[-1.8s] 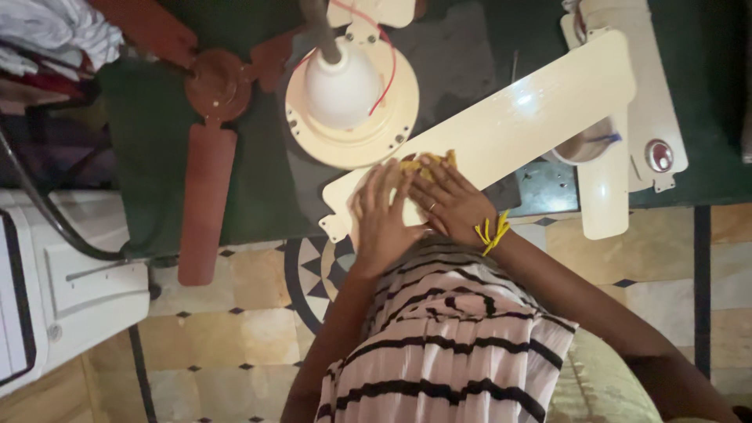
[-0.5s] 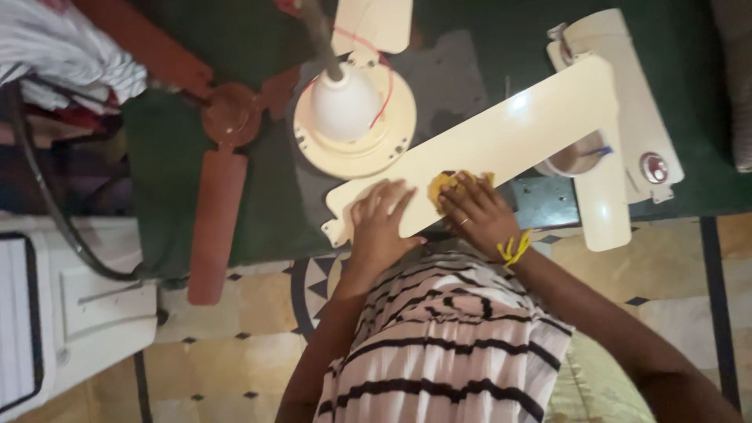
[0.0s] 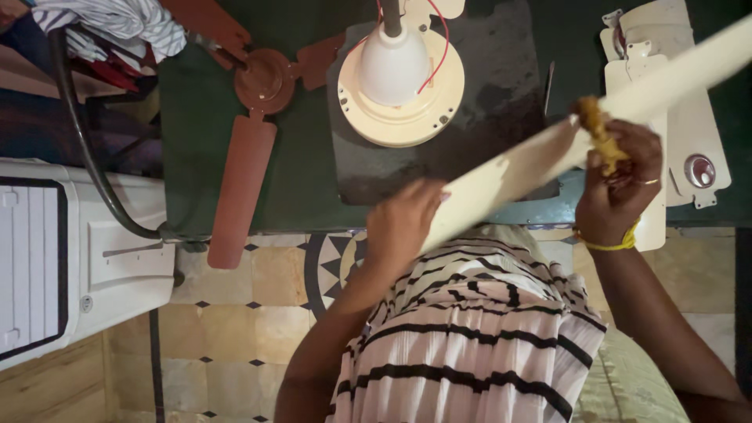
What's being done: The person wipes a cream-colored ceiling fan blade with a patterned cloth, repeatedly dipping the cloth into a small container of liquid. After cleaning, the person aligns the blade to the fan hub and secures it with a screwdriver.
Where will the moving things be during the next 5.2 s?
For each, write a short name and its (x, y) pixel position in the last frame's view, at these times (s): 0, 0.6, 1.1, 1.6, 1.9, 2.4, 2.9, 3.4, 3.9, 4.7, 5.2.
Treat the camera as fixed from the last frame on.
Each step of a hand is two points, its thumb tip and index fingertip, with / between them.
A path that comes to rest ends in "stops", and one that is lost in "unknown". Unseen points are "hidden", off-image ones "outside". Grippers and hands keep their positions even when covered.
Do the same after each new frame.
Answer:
long cream fan blade: (576, 139) (537, 124) (543, 132) (553, 125) (551, 126) (553, 125) (553, 127) (550, 140) (552, 137) (557, 130) (548, 138)
yellow patterned cloth: (600, 136) (502, 167) (570, 93) (573, 114) (501, 147) (585, 113) (547, 161) (535, 134) (413, 215) (412, 216) (578, 121)
left hand: (442, 199)/(440, 191) (480, 227)/(464, 159) (494, 227)/(465, 157) (498, 226)/(469, 160) (497, 228)/(468, 163) (499, 225)/(468, 160) (453, 235)/(420, 191) (411, 234)/(417, 230) (398, 233)/(412, 232) (401, 222)/(410, 224) (407, 223)/(409, 227)
right hand: (586, 154)/(597, 141) (483, 200)/(482, 163) (561, 115)/(560, 83) (555, 142)/(575, 104) (509, 174)/(500, 135) (548, 137)/(587, 107) (583, 128)/(591, 120) (520, 154)/(529, 116) (418, 236)/(400, 222) (446, 245)/(426, 236) (551, 167)/(547, 155)

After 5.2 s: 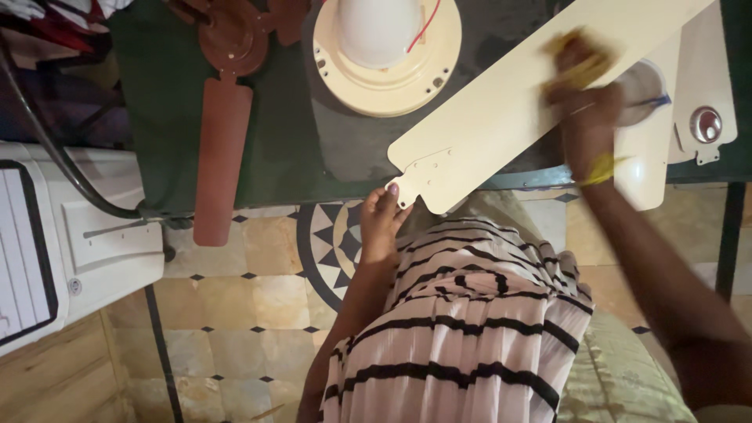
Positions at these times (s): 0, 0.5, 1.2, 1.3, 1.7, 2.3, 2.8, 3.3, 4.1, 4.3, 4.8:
long cream fan blade: (543, 82) (545, 87) (517, 87) (507, 90) (509, 80) (539, 52) (528, 75) (524, 73) (536, 59) (548, 59) (551, 60)
yellow patterned cloth: (577, 61) (501, 57) (627, 136) (644, 141) (672, 135) stops
yellow patterned cloth: outside outside outside outside outside outside outside outside (599, 113) (571, 152) (534, 179)
left hand: (391, 187)/(395, 190) (380, 190)/(382, 191) (541, 153)/(553, 115) (531, 132)/(528, 73) (526, 115)/(510, 60) (557, 89)/(537, 45) (587, 120)/(577, 71) (503, 148)/(499, 139) (412, 197)/(407, 194) (418, 187)/(411, 186) (416, 194)/(404, 186)
right hand: (545, 116)/(541, 103) (526, 91)/(525, 63) (643, 128)/(662, 111) (614, 118)/(629, 104) (513, 71)/(506, 61) (489, 63)/(488, 47) (587, 111)/(586, 93) (585, 112)/(593, 87) (543, 114)/(527, 95) (533, 119)/(530, 105) (513, 145)/(508, 137)

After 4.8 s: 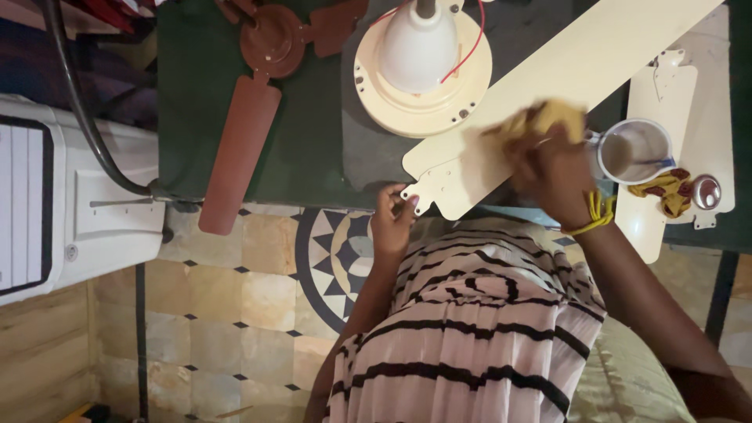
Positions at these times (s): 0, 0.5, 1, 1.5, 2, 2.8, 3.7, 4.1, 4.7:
long cream fan blade: (562, 85) (562, 81) (558, 78) (562, 73) (556, 72) (551, 73) (547, 77) (542, 84) (531, 83)
yellow patterned cloth: (538, 129) (498, 186) (509, 157) (471, 177) (516, 152) (541, 92) (518, 131) (462, 178) (550, 122)
left hand: (415, 199)/(404, 190) (405, 191)/(410, 193) (401, 191)/(407, 191) (402, 189)/(409, 189) (423, 195)/(420, 185) (418, 193)/(416, 182) (419, 192)/(416, 182) (396, 184)/(415, 182) (424, 198)/(429, 192)
right hand: (516, 160)/(512, 152) (463, 218)/(440, 205) (470, 174)/(462, 156) (443, 217)/(416, 191) (478, 172)/(474, 136) (501, 118)/(503, 80) (501, 172)/(483, 144) (431, 218)/(409, 189) (534, 154)/(518, 126)

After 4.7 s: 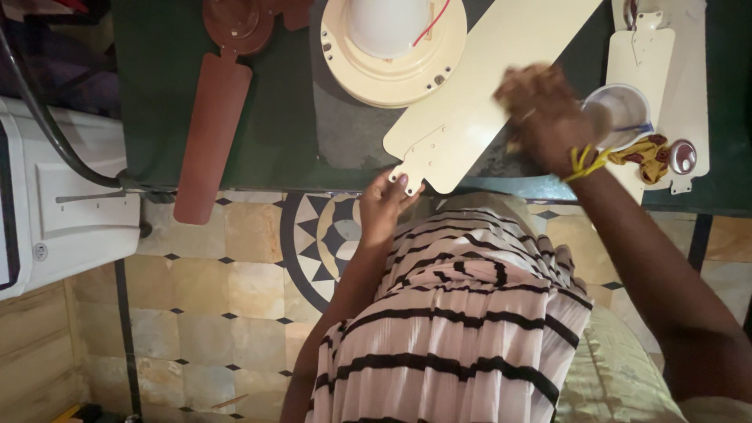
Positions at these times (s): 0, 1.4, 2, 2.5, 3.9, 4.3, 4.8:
long cream fan blade: (508, 53) (538, 54) (538, 57) (533, 61) (499, 57) (486, 72) (488, 68)
yellow patterned cloth: (526, 96) hidden hidden (552, 108) (509, 66) outside (524, 31)
left hand: (403, 177)/(408, 171) (463, 166)/(454, 120) (462, 171)/(451, 125) (460, 172)/(447, 122) (482, 151)/(459, 83) (477, 157)/(445, 100) (475, 157)/(443, 99)
right hand: (511, 128)/(496, 99) (501, 102)/(483, 81) (512, 102)/(495, 82) (489, 121)/(476, 93) (481, 93)/(467, 66) outside (496, 74)/(504, 32)

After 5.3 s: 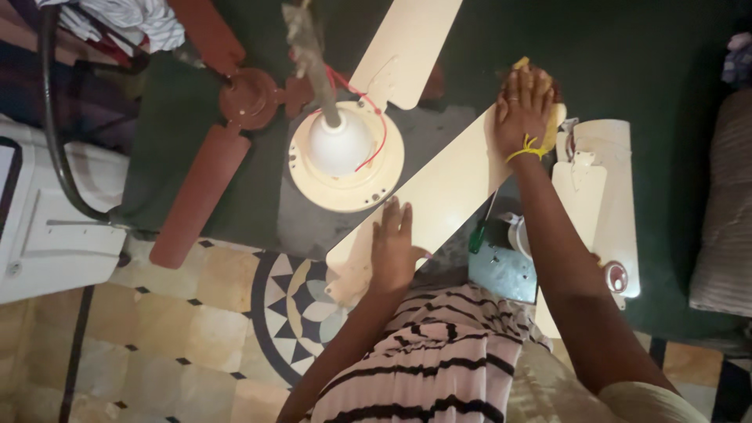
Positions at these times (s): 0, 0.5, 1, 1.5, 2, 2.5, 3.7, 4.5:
long cream fan blade: (447, 194) (440, 170) (435, 185) (449, 177) (443, 174) (444, 184) (465, 181) (460, 208)
yellow patterned cloth: (532, 94) (442, 189) (456, 174) (413, 197) (393, 230) (370, 270) (484, 154) hidden
left hand: (430, 254)/(407, 204) (418, 243)/(409, 197) (377, 264)/(364, 242) (333, 280)/(345, 277) (343, 273)/(351, 267) (341, 266)/(355, 262) (347, 268)/(357, 263) (356, 280)/(364, 270)
right hand: (496, 101)/(509, 70) (449, 241)/(445, 227) (434, 188)/(432, 165) (384, 234)/(378, 202) (389, 263)/(374, 247) (374, 304)/(359, 292) (446, 183)/(449, 155) (504, 225)/(471, 213)

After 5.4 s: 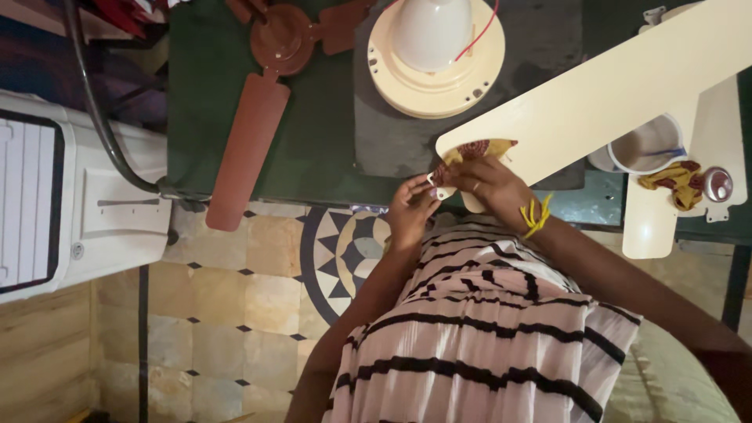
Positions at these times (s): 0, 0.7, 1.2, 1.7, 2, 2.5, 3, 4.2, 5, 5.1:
long cream fan blade: (605, 96) (594, 106) (598, 118) (601, 122) (607, 117) (610, 114) (616, 105) (613, 105) (607, 109) (606, 108)
yellow patterned cloth: (472, 155) (466, 154) (514, 185) (574, 153) (477, 176) (478, 161) (549, 98) (534, 129) (554, 105) (480, 156)
left hand: (432, 193)/(426, 180) (431, 193)/(426, 181) (452, 208)/(434, 171) (451, 204)/(441, 171) (450, 204)/(443, 172) (455, 204)/(444, 173) (454, 201)/(443, 169) (452, 200)/(440, 166) (452, 200)/(438, 168) (444, 201)/(438, 168)
right hand: (466, 193)/(444, 176) (448, 182)/(433, 168) (506, 202)/(500, 185) (559, 157)/(554, 153) (473, 200)/(456, 182) (483, 171)/(471, 155) (538, 119)/(533, 91) (489, 170)/(501, 130) (544, 129)/(547, 94) (494, 177)/(488, 145)

